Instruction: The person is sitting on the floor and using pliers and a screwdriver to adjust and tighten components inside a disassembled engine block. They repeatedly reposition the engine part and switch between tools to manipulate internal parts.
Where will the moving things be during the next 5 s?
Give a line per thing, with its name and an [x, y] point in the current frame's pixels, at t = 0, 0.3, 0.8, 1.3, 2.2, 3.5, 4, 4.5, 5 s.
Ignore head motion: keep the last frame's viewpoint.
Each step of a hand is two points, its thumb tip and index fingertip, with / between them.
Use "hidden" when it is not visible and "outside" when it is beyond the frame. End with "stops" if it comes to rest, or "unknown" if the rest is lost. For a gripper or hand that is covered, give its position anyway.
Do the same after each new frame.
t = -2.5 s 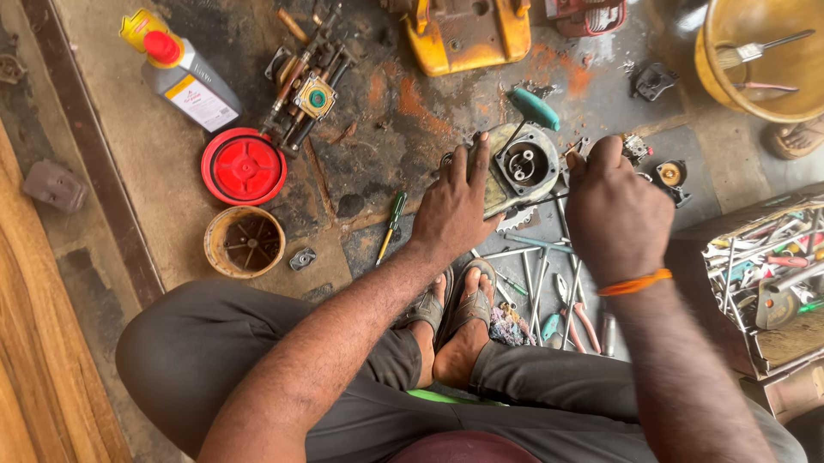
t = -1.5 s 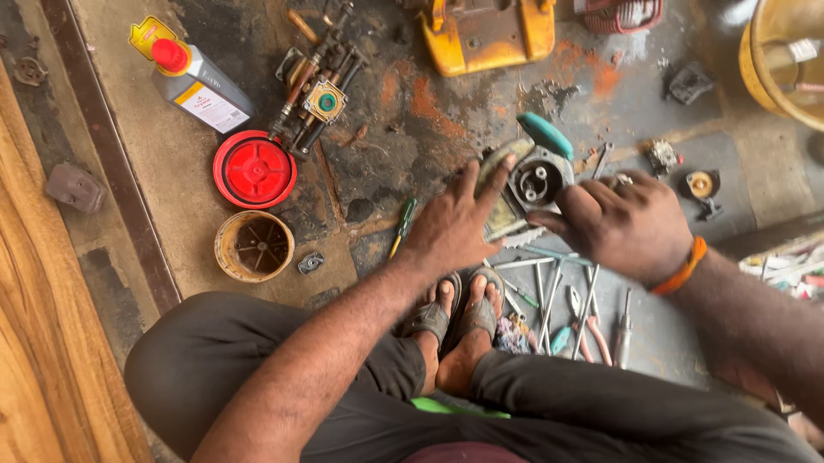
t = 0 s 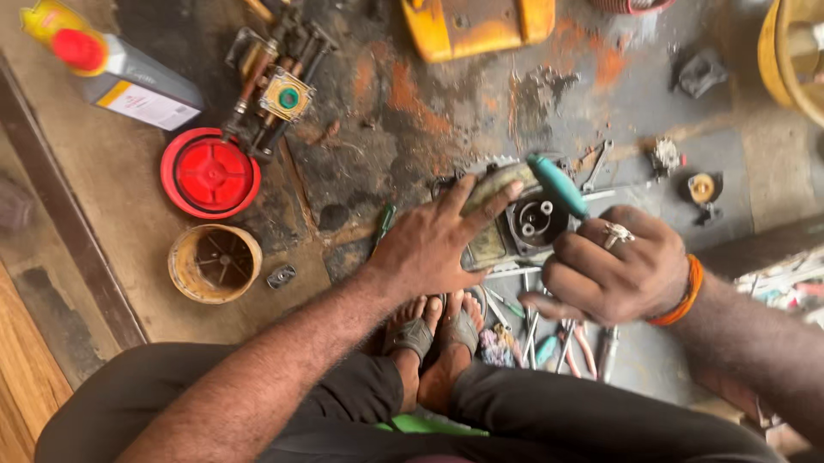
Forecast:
thin dark hex key: hidden hidden [610, 287] hidden hidden hidden [512, 278] hidden hidden
small teal T-handle wrench: [546, 350] [546, 350] [546, 350] [546, 350] [597, 339] [615, 355] stops
left hand: [484, 279]/[509, 188] [489, 277]/[507, 187] [492, 289]/[500, 189] [491, 273]/[502, 180] [489, 284]/[486, 181] [351, 326]/[321, 237] [506, 345]/[485, 300] [503, 291]/[498, 279] [498, 267]/[494, 252]
right hand: [518, 286]/[579, 269] [541, 279]/[568, 263] [648, 288]/[652, 291] [575, 343]/[572, 327] [547, 345]/[546, 324] [547, 291]/[556, 288] [536, 282]/[531, 274] [576, 282]/[574, 277] [558, 331]/[589, 328]

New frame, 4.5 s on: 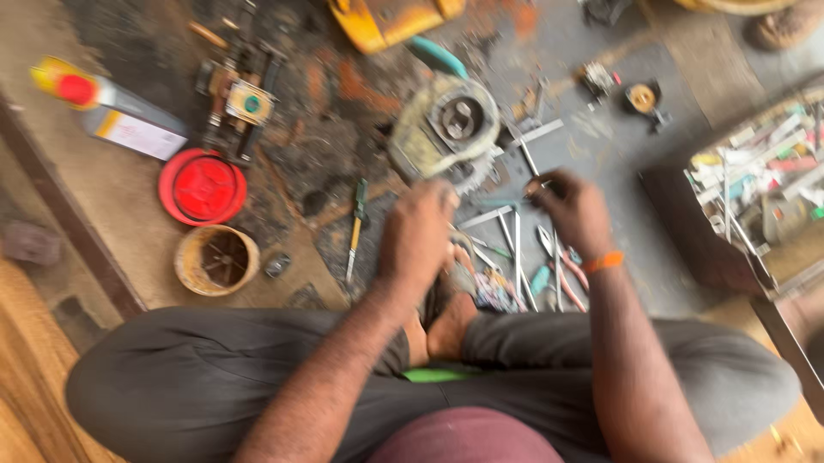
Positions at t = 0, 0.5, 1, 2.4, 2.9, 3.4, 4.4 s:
pink-handled pliers: [559, 262] [559, 262] [560, 249] [531, 192] [515, 196] [473, 209] [477, 208]
left hand: [453, 196]/[448, 187] [445, 176]/[437, 163] [452, 180]/[442, 164] [454, 186]/[451, 164] [455, 189]/[452, 165] [461, 201]/[449, 170] [465, 192]/[461, 180]
right hand: [535, 192]/[534, 189] [554, 267]/[584, 258] [545, 261]/[582, 255] [546, 217]/[539, 219] [534, 223]/[551, 212] [510, 231]/[529, 201] [514, 224]/[537, 189]

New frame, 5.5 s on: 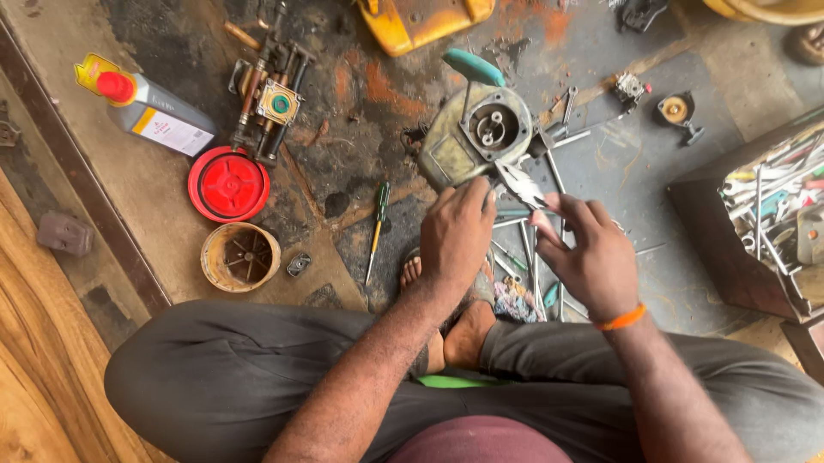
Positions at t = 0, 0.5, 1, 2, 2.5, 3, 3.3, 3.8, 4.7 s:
grey metal engine block: [478, 135] [478, 135] [478, 135] [488, 129] [487, 125] [492, 123] [492, 121] [494, 114] [500, 134]
pink-handled pliers: [534, 203] [554, 196] [567, 199] [477, 248] [477, 246] [488, 245] [501, 245] [519, 243] [585, 245]
thin dark hex key: hidden hidden hidden [508, 174] [503, 174] [508, 174] [509, 171] [514, 172] [514, 190]
left hand: [493, 195]/[486, 193] [488, 205]/[482, 200] [491, 201]/[484, 193] [481, 193]/[450, 95] [486, 188]/[452, 96] [483, 185]/[454, 100] [478, 187]/[457, 102] [476, 190]/[457, 103] [462, 210]/[468, 119]
right hand: [541, 237]/[554, 200] [548, 220]/[572, 190] [557, 230]/[568, 206] [481, 300]/[455, 243] [473, 285]/[454, 253] [478, 288]/[479, 284] [494, 288]/[497, 286] [521, 291]/[527, 289] [619, 273]/[587, 270]

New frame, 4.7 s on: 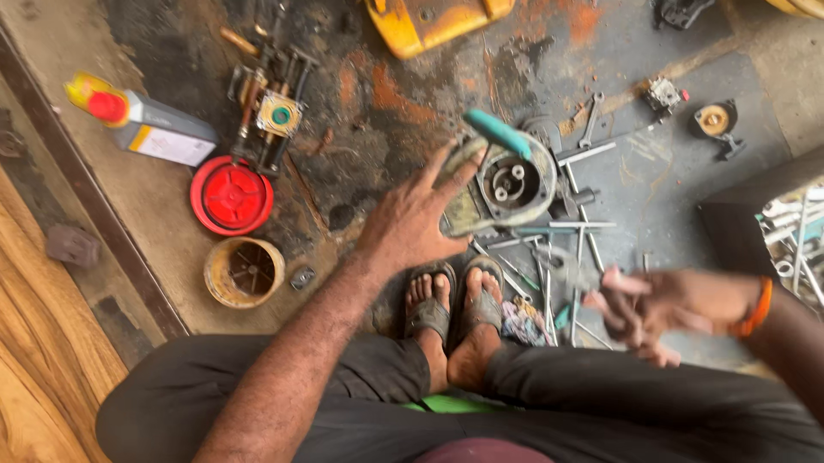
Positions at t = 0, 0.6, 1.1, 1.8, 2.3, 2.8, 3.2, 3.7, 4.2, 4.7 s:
grey metal engine block: [498, 186] [486, 181] [475, 170] [480, 174] [476, 163] stops
pink-handled pliers: [595, 283] [587, 257] [567, 260] [558, 291] stops
thin dark hex key: [521, 218] [523, 223] [516, 221] [505, 218] [499, 211] [499, 215] [498, 207] [531, 183] [552, 186] [544, 162]
left hand: [465, 242]/[471, 151] [481, 235]/[457, 154] [491, 221]/[497, 204] [470, 220]/[435, 146] [470, 219]/[449, 150] [473, 219]/[444, 135] [465, 213]/[446, 127] [465, 214]/[450, 127] [476, 220]/[451, 126] [488, 207]/[447, 155]
right hand: [630, 314]/[597, 308] [618, 268]/[590, 281] [565, 296]/[559, 262] [514, 231]/[516, 224] [505, 232]/[511, 236] [498, 241]/[501, 241] [500, 227]/[498, 234] [540, 199]/[528, 192] [557, 191]/[562, 182] [549, 189]/[558, 184]

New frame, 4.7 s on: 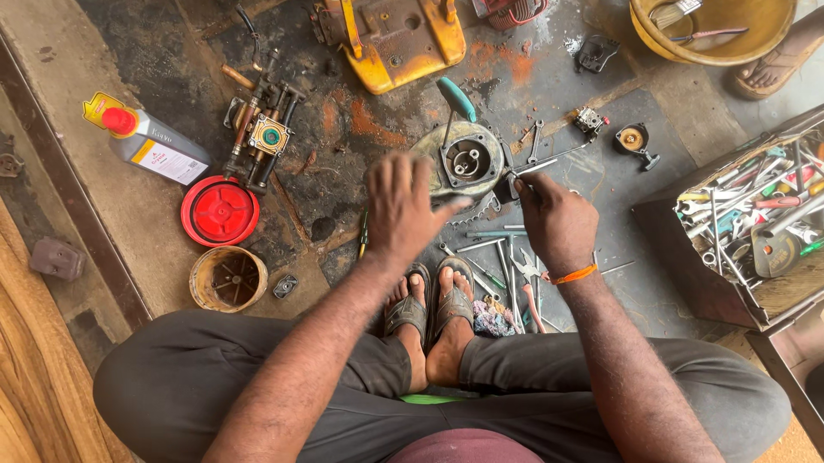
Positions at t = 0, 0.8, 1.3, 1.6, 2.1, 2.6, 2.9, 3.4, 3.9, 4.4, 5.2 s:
pink-handled pliers: [533, 280] [533, 280] [538, 276] [529, 279] [597, 240] [582, 266] [607, 294] [585, 292] [572, 234] [560, 235] [574, 222]
thin dark hex key: [510, 165] [512, 185] [526, 197] [526, 197] [526, 197] [526, 197] [526, 197] [526, 197] [526, 197] [523, 189] [527, 186]
left hand: [465, 207]/[428, 160] [497, 204]/[502, 164] [499, 204]/[438, 143] [490, 219]/[476, 169] [491, 208]/[478, 167] [487, 205]/[477, 166] [488, 204]/[475, 170] [488, 208]/[480, 173] stops
right hand: [516, 186]/[523, 183] [523, 193]/[531, 185] [511, 313]/[555, 270] [527, 284]/[552, 280] [613, 268]/[600, 242] [578, 280]/[561, 270] [621, 308]/[587, 289] [586, 303]/[566, 294] [570, 275]/[578, 241] [548, 258]/[567, 239] [570, 234]/[594, 220]

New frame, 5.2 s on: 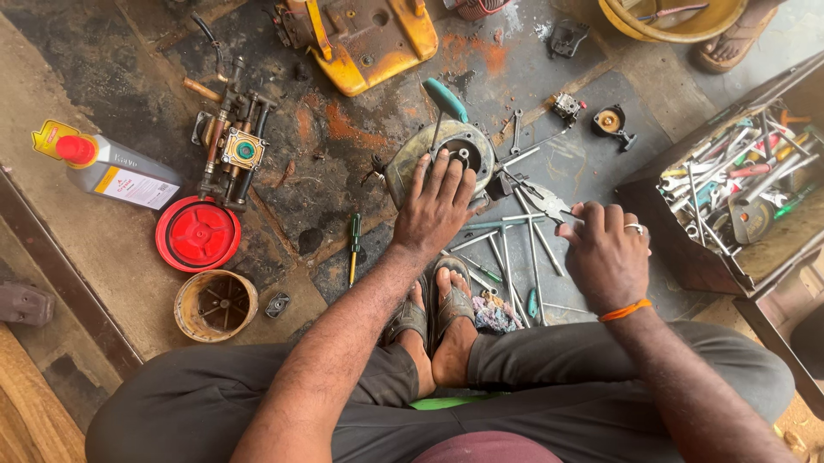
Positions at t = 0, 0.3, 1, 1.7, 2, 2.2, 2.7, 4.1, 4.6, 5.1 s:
grey metal engine block: [439, 165] [445, 167] [475, 180] [472, 165] [454, 162] [449, 157] [445, 151] [462, 153] stops
pink-handled pliers: [566, 215] [574, 199] [588, 173] [613, 163] [533, 269] [503, 291] stops
thin dark hex key: [515, 180] [516, 178] [545, 206] hidden hidden hidden hidden [516, 181] stops
left hand: [479, 208]/[468, 169] [466, 192]/[469, 172] [474, 200]/[479, 202] [469, 221]/[480, 186] [493, 215]/[476, 171] [491, 205]/[477, 167] [505, 212]/[439, 191] [464, 219]/[453, 214] [464, 220]/[448, 212] [467, 221]/[446, 217]
right hand: [561, 225]/[583, 209] [570, 218]/[593, 200] [586, 194]/[589, 163] [608, 168]/[625, 153] [525, 270]/[540, 263] [521, 252]/[534, 238] [511, 178]/[492, 158] [523, 192]/[525, 187] [518, 194]/[521, 186] [514, 193]/[520, 192]

